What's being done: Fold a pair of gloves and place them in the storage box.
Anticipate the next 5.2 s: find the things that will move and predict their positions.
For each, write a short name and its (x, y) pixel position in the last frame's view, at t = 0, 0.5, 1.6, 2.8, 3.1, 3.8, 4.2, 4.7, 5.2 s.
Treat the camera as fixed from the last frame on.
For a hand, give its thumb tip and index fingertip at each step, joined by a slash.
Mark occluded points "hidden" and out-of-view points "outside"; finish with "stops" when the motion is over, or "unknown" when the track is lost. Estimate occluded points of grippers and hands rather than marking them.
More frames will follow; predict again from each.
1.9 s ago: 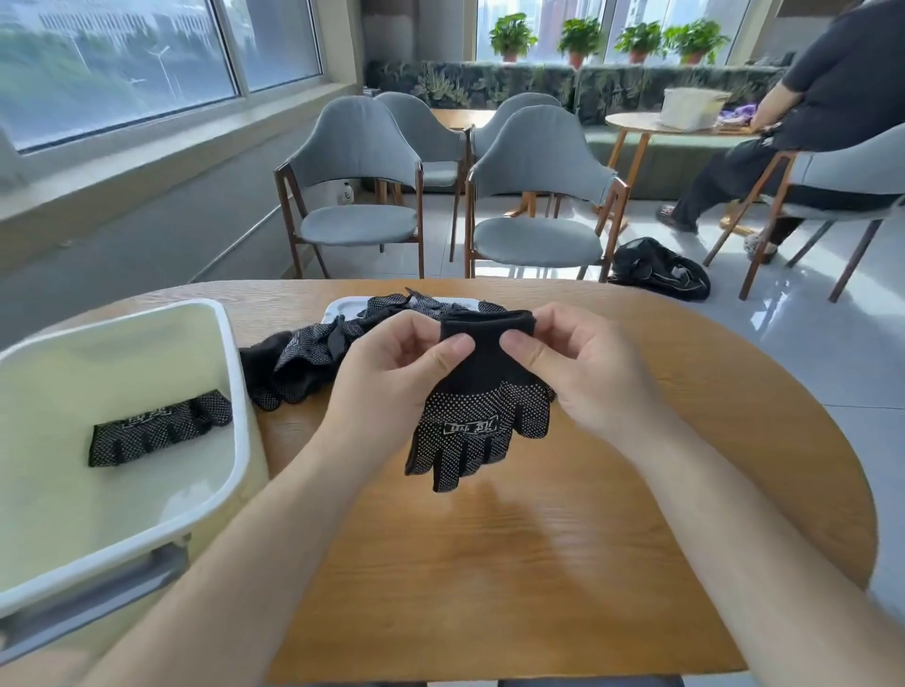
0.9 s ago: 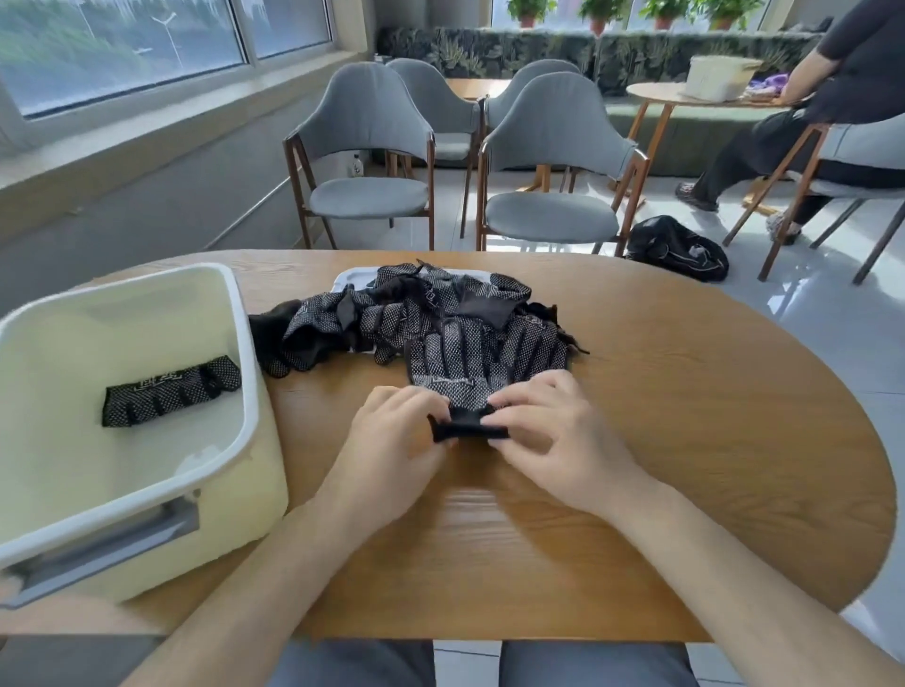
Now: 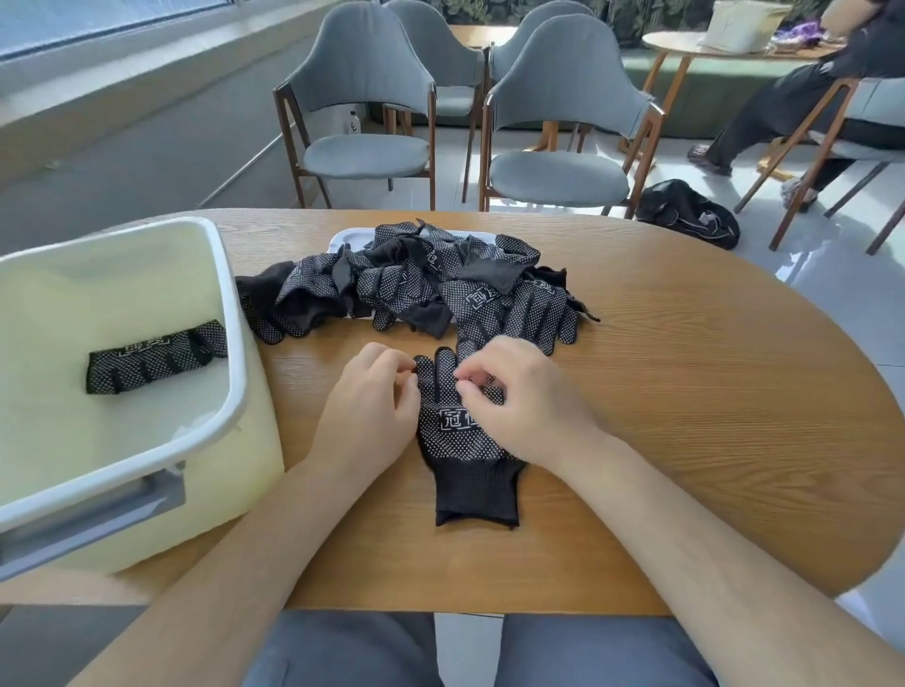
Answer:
pair of black dotted gloves: (467, 432) (457, 438) (473, 432) (489, 425) stops
left hand: (409, 376)/(410, 374) (407, 374)/(407, 371) (464, 416)/(449, 364) (497, 407)/(476, 345) (498, 418)/(494, 381) (506, 438)/(490, 406) (503, 448)/(489, 414) (501, 443)/(488, 414) (496, 438)/(489, 412)
right hand: (463, 380)/(458, 379) (425, 367)/(426, 366) (460, 346)/(460, 344) (493, 347)/(491, 348) (534, 357)/(527, 355) (508, 382)/(514, 381) (481, 355)/(481, 347) (485, 348)/(490, 332) (511, 388)/(517, 387)

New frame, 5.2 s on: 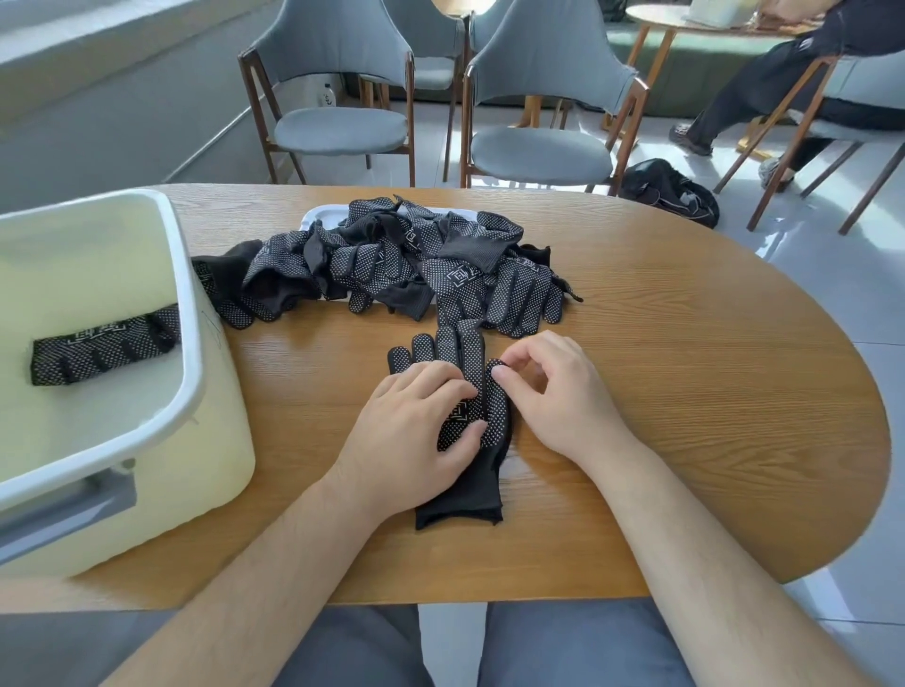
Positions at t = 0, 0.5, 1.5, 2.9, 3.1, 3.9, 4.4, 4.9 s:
pair of black dotted gloves: (472, 414) (452, 416) (454, 423) (455, 404) stops
left hand: (479, 423)/(472, 396) (446, 436)/(449, 427) (436, 491)/(445, 447) (438, 453)/(435, 423) (439, 473)/(435, 417) (428, 416)/(434, 386) (444, 452)/(436, 391) (444, 431)/(437, 394)
right hand: (495, 371)/(501, 370) (466, 414)/(469, 394) (478, 512)/(469, 479) (480, 468)/(473, 421) (488, 447)/(476, 418) (485, 422)/(479, 394) (487, 429)/(475, 389) (482, 421)/(475, 397)

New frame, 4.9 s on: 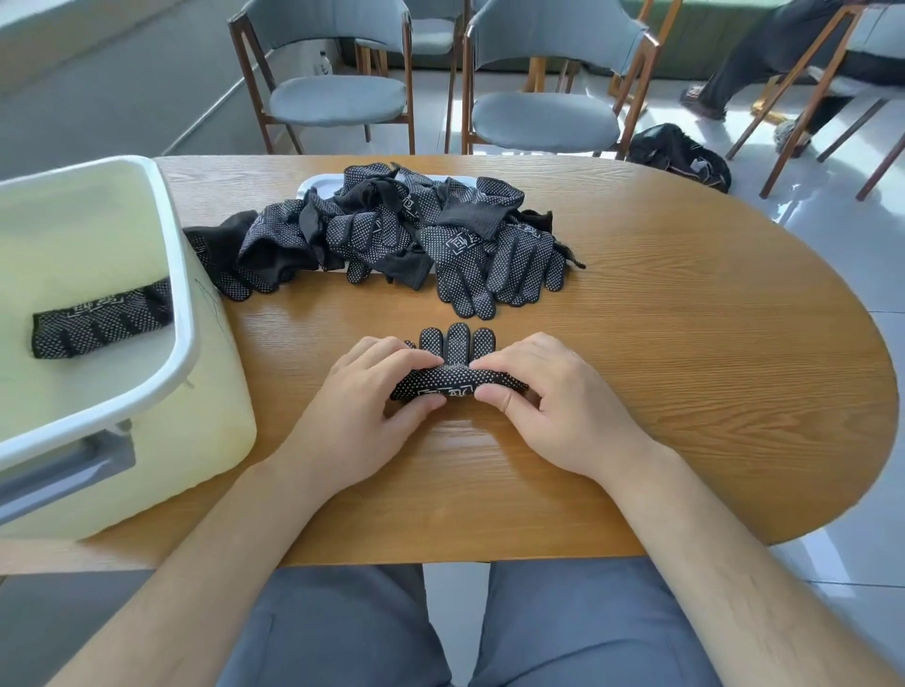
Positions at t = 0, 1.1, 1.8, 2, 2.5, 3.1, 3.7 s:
pair of black dotted gloves: (455, 374) (456, 352) (465, 322) (463, 326) (443, 331) (447, 331) (259, 210)
left hand: (443, 397)/(436, 361) (447, 373)/(431, 336) (434, 313)/(402, 300) (436, 323)/(434, 312) (421, 333)/(408, 310) (425, 333)/(426, 320) (248, 236)/(252, 199)
right hand: (481, 386)/(475, 364) (476, 319)/(474, 315) (495, 310)/(497, 298) (491, 316)/(494, 302) (493, 331)/(479, 299) (478, 320)/(474, 303) (296, 195)/(274, 179)

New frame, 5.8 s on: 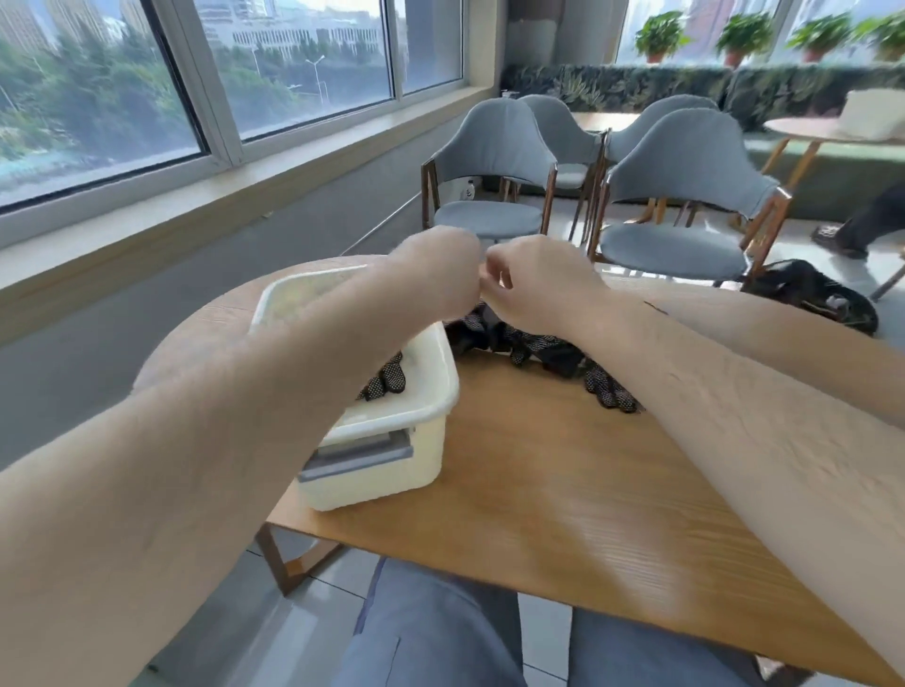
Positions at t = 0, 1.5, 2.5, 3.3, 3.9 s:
black dotted glove: hidden (641, 350) (659, 427) (618, 396) (617, 457)
left hand: (446, 269)/(447, 272) (617, 361)/(623, 340) (651, 409)/(656, 399) (609, 431)/(593, 422) (618, 507)/(596, 497)
right hand: (484, 269)/(504, 290) (658, 371)/(647, 359) (673, 411)/(693, 381) (642, 446)/(637, 434) (657, 487)/(650, 490)

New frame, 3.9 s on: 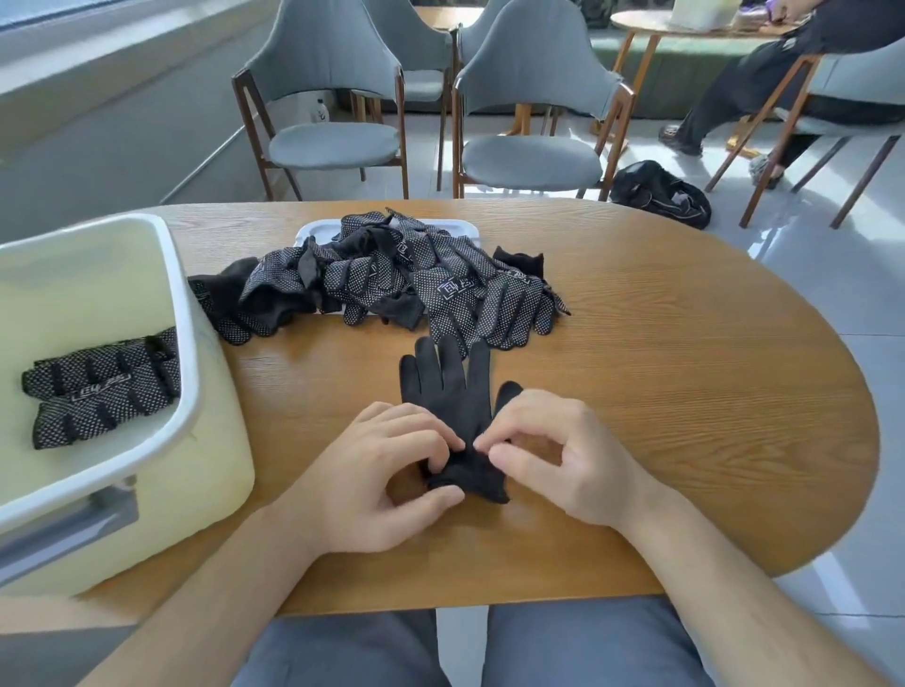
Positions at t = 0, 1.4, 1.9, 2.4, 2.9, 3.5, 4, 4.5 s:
black dotted glove: (455, 418) (460, 435) (460, 435) (460, 435) (460, 435) (460, 435) (460, 435) (457, 511)
black dotted glove: hidden (454, 229) (466, 217) (471, 258) (465, 331) (467, 240) (456, 415) (456, 430)
left hand: (453, 481)/(431, 474) (466, 320)/(465, 318) (466, 276)/(451, 280) (458, 225)/(457, 217) (447, 243)/(439, 240) (447, 226)/(440, 220) (448, 477)/(441, 466) (449, 526)/(442, 496)
right hand: (493, 446)/(487, 451) (498, 189)/(493, 208) (523, 141)/(503, 169) (533, 223)/(529, 151) (491, 256)/(484, 250) (491, 218)/(485, 201) (484, 477)/(479, 462) (478, 500)/(474, 496)

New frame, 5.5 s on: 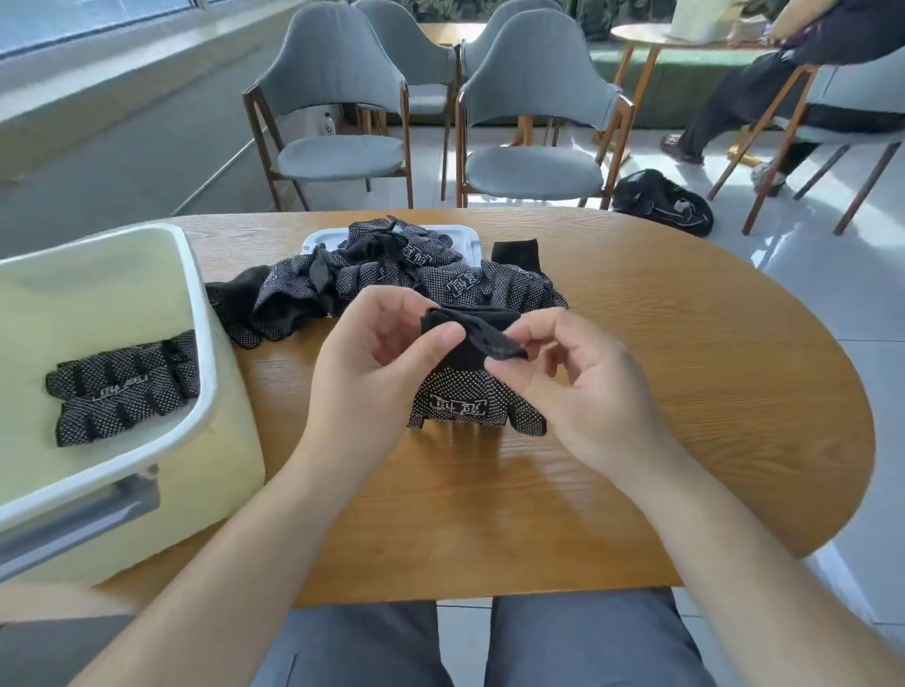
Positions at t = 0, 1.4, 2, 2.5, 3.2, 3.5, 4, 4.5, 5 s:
black dotted glove: (474, 371) (464, 305) (465, 442) (480, 451) (488, 446) (480, 446) (482, 442) (473, 441) (472, 438)
black dotted glove: (470, 380) (461, 287) (460, 422) (466, 418) (479, 428) stops
left hand: (460, 329)/(436, 318) (442, 329)/(441, 309) (442, 486)/(452, 479) (494, 437)/(492, 435) (490, 457)/(496, 409) (490, 462)/(495, 408) (473, 431)/(483, 412) (455, 401)/(443, 385) (456, 404)/(442, 389)
right hand: (493, 364)/(499, 341) (498, 329)/(492, 312) (494, 501)/(492, 480) (509, 389)/(520, 391) (485, 355)/(496, 359) (478, 355)/(481, 338) (458, 342)/(460, 343) (449, 352)/(440, 340) (461, 348)/(448, 326)

